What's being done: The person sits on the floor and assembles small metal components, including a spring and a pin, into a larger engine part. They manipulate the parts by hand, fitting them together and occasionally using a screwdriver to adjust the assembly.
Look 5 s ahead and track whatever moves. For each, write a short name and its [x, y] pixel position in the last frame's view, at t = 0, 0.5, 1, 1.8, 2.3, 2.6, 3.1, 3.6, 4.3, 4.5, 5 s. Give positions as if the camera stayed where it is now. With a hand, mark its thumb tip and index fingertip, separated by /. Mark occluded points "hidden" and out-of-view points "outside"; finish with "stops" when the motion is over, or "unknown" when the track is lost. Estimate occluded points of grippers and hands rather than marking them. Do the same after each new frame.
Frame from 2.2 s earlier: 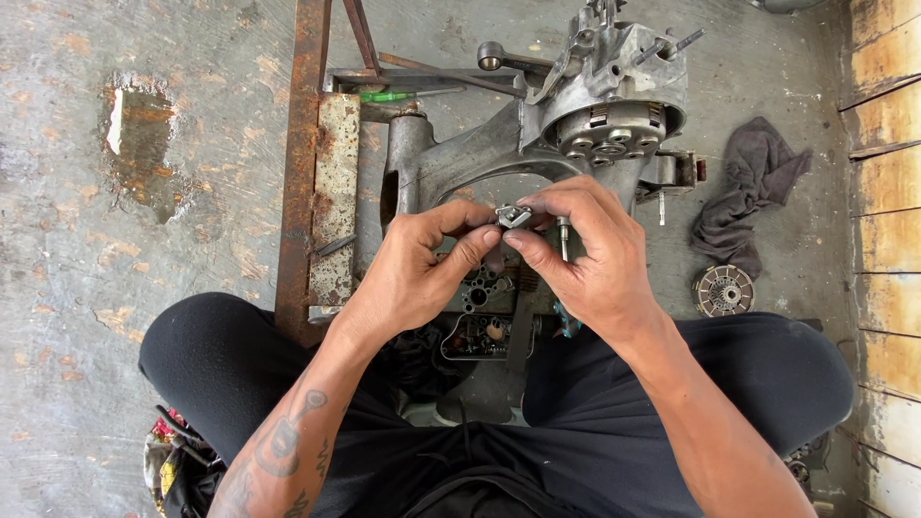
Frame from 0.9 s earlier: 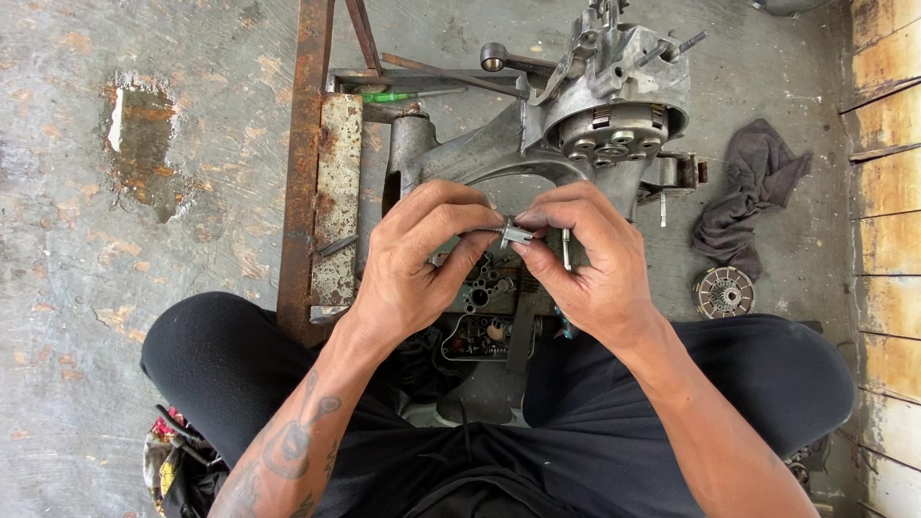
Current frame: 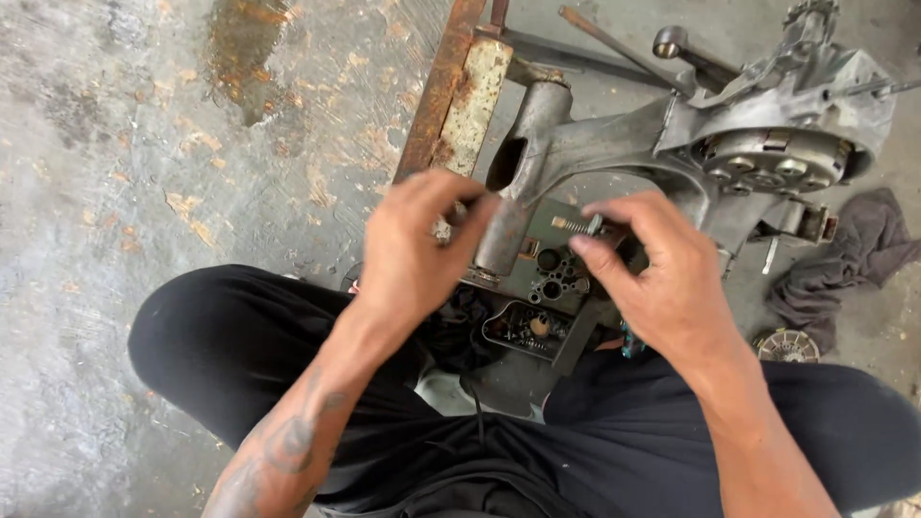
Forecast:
spring-loaded choke plunger with metal lever: [587, 226] [645, 257] [665, 287] [767, 292] [736, 243] [715, 242] [718, 248] [725, 251] [694, 254] [698, 248] [688, 238]
gray metal carburetor body: [557, 279] [557, 279] [553, 273] [654, 256] [623, 219] [613, 222] [611, 230] [616, 240] [609, 238] [605, 236] [598, 231]
left hand: [495, 207]/[487, 197] [593, 344]/[573, 252] [562, 298]/[548, 231] [652, 317]/[675, 195] [645, 278]/[630, 151] [636, 275]/[620, 158] [623, 247]/[618, 167] [621, 216]/[630, 182] [628, 234]/[627, 182] [623, 227]/[622, 178] [616, 210]/[611, 177]
right hand: [575, 244]/[591, 213] [638, 264]/[645, 241] [658, 294]/[667, 277] [767, 298]/[802, 265] [723, 260]/[760, 223] [698, 255]/[743, 218] [697, 267]/[736, 230] [715, 270]/[756, 206] [684, 267]/[709, 252] [687, 262]/[708, 246] [710, 248]/[697, 246]

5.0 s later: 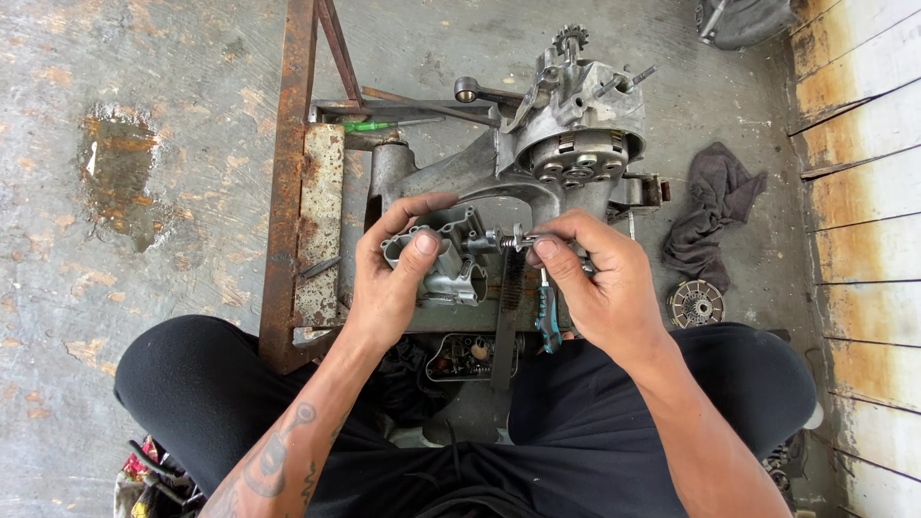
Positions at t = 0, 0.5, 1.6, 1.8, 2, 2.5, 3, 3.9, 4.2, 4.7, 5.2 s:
left hand: [437, 239]/[450, 204] [468, 277]/[442, 195] [463, 283]/[449, 201] [428, 270]/[452, 201] [426, 255]/[464, 208] [440, 230]/[468, 212] [433, 213]/[483, 224] [418, 195]/[498, 242] [429, 205]/[490, 246] [453, 225]/[468, 219] [468, 251]/[467, 197]
right hand: [540, 244]/[536, 244] [537, 254]/[522, 231] [512, 265]/[510, 224] [513, 268]/[522, 225] [511, 265]/[515, 230] [519, 256]/[518, 225] [511, 266]/[521, 232] [520, 269]/[521, 232] [519, 269]/[517, 243] [513, 264]/[517, 238] [516, 263]/[526, 213]

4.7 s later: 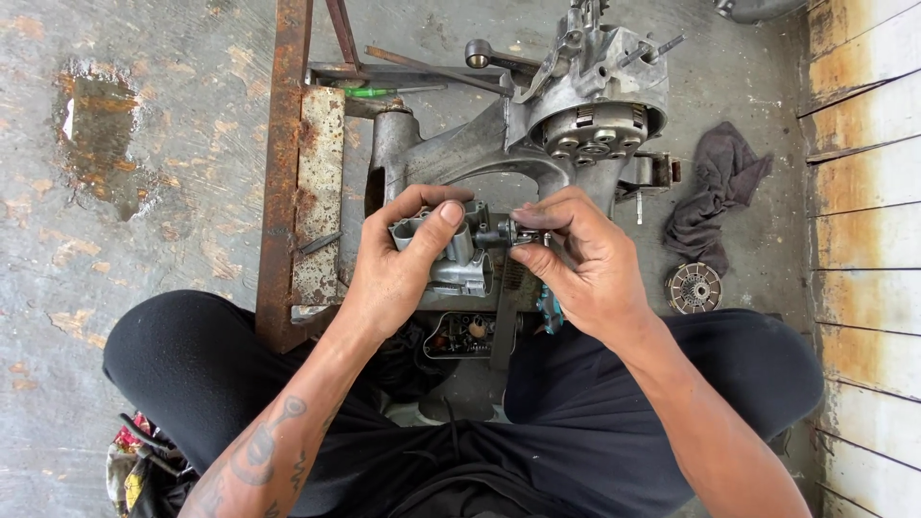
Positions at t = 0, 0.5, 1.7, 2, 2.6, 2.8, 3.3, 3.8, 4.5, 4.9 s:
spring-loaded choke plunger with metal lever: [525, 233] [536, 223] [503, 249] [490, 250] [489, 237] [488, 232] [473, 211] [461, 196] [498, 243] [525, 200]
gray metal carburetor body: [450, 252] [457, 241] [486, 268] [481, 270] [472, 266] [475, 273] [469, 278] [461, 266] [469, 306] [458, 244]
left hand: [457, 210]/[472, 204] [475, 239]/[472, 181] [491, 277]/[502, 222] [471, 261]/[489, 216] [462, 241]/[484, 219] [463, 227]/[484, 228] [451, 210]/[486, 229] [436, 192]/[479, 209] [443, 191]/[500, 239] [449, 196]/[475, 223]
right hand: [518, 252]/[522, 226] [522, 251]/[535, 199] [518, 271]/[512, 248] [506, 253]/[495, 245] [487, 266]/[486, 230] [488, 262]/[486, 228] [495, 249]/[489, 202] [452, 325]/[480, 202] [519, 248]/[508, 232] [547, 207]/[541, 186]

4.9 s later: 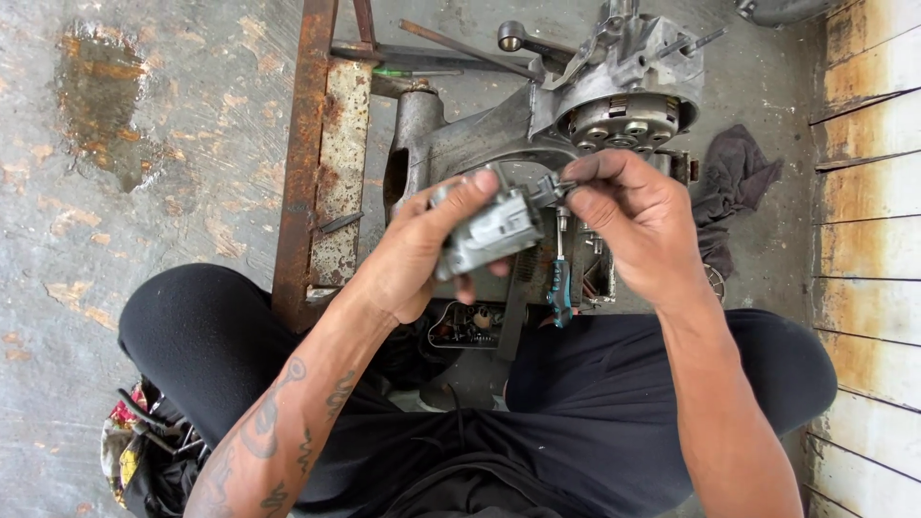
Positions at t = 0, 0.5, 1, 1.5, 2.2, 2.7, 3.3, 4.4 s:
spring-loaded choke plunger with metal lever: [555, 187] [537, 215] [540, 230] [542, 228] [553, 233] [551, 229] [557, 213] [553, 219]
gray metal carburetor body: [486, 227] [472, 229] [473, 239] [473, 240] [476, 251] [474, 247] [474, 231] [465, 237]
left hand: [484, 177]/[503, 208] [460, 168]/[480, 220] [474, 183]/[486, 229] [473, 187]/[475, 195] [480, 202]/[503, 220] [486, 212]/[498, 212] [469, 177]/[493, 204] [453, 172]/[493, 205]
right hand: [577, 195]/[573, 173] [546, 230]/[547, 211] [539, 244]/[549, 223] [540, 245]/[552, 223] [546, 260]/[562, 229] [541, 251]/[559, 223] [563, 227]/[575, 214] [562, 239]/[570, 215]

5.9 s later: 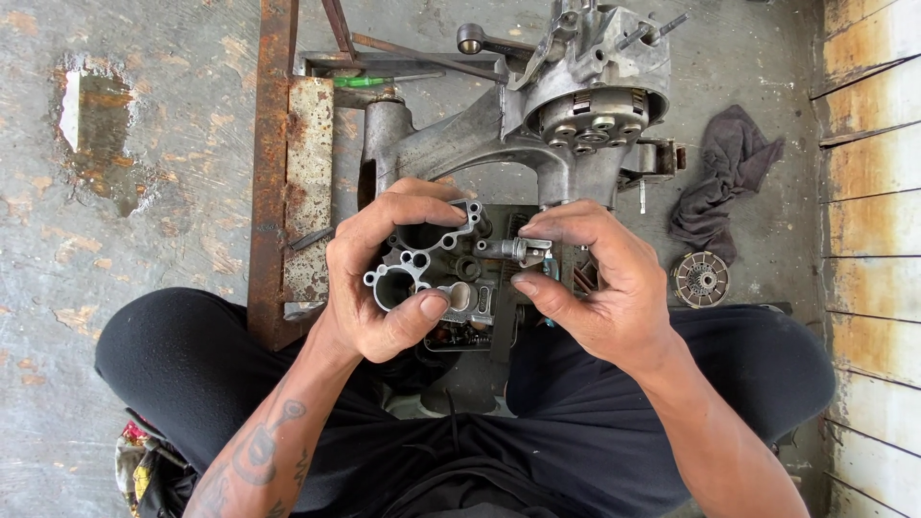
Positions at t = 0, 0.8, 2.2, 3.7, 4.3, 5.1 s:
spring-loaded choke plunger with metal lever: [532, 250] [526, 241] [518, 224] [516, 227] hidden hidden
gray metal carburetor body: [435, 266] [441, 265] [450, 249] [467, 254] [457, 265] [454, 270]
left hand: [443, 301]/[451, 221] [427, 245]/[459, 211] [464, 263]/[453, 201] [462, 265]/[481, 188] [483, 247]/[478, 222] [481, 254]/[474, 231]
right hand: [518, 281]/[536, 232] [523, 258]/[538, 225] [523, 240]/[518, 200] [519, 244]/[506, 206] [500, 261]/[483, 217] [492, 270]/[474, 221]

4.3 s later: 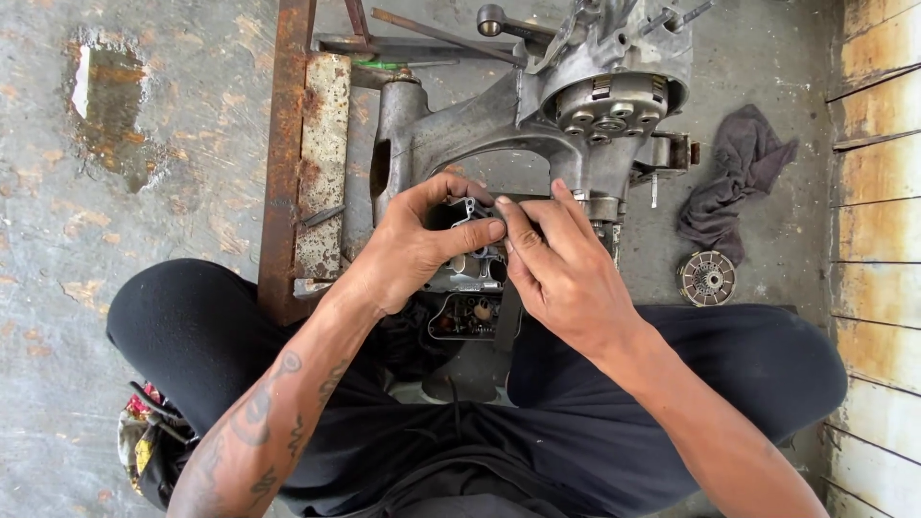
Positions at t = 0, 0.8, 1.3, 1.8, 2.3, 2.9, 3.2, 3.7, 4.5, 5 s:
spring-loaded choke plunger with metal lever: hidden hidden hidden [512, 220] [533, 206] [514, 204] [523, 193] [522, 193] [511, 207] [505, 200]
gray metal carburetor body: [469, 248] [466, 253] [464, 262] [474, 260] [494, 256] [478, 243] [484, 253] [491, 267] [480, 268] [480, 266]
left hand: [497, 230]/[492, 206] [494, 238]/[488, 216] [491, 228]/[490, 215] [500, 231]/[504, 205] [510, 233]/[526, 188] [509, 231]/[512, 188] [507, 217]/[521, 174] [505, 208]/[525, 183] [493, 214]/[502, 213] [488, 201]/[502, 205]
right hand: [512, 246]/[498, 200] [504, 254]/[489, 204] [507, 240]/[496, 204] [521, 232]/[511, 190] [546, 213]/[548, 168] [525, 211]/[516, 164] [531, 206]/[541, 166] [529, 201]/[533, 162] [508, 219]/[513, 182] [501, 216]/[505, 174]

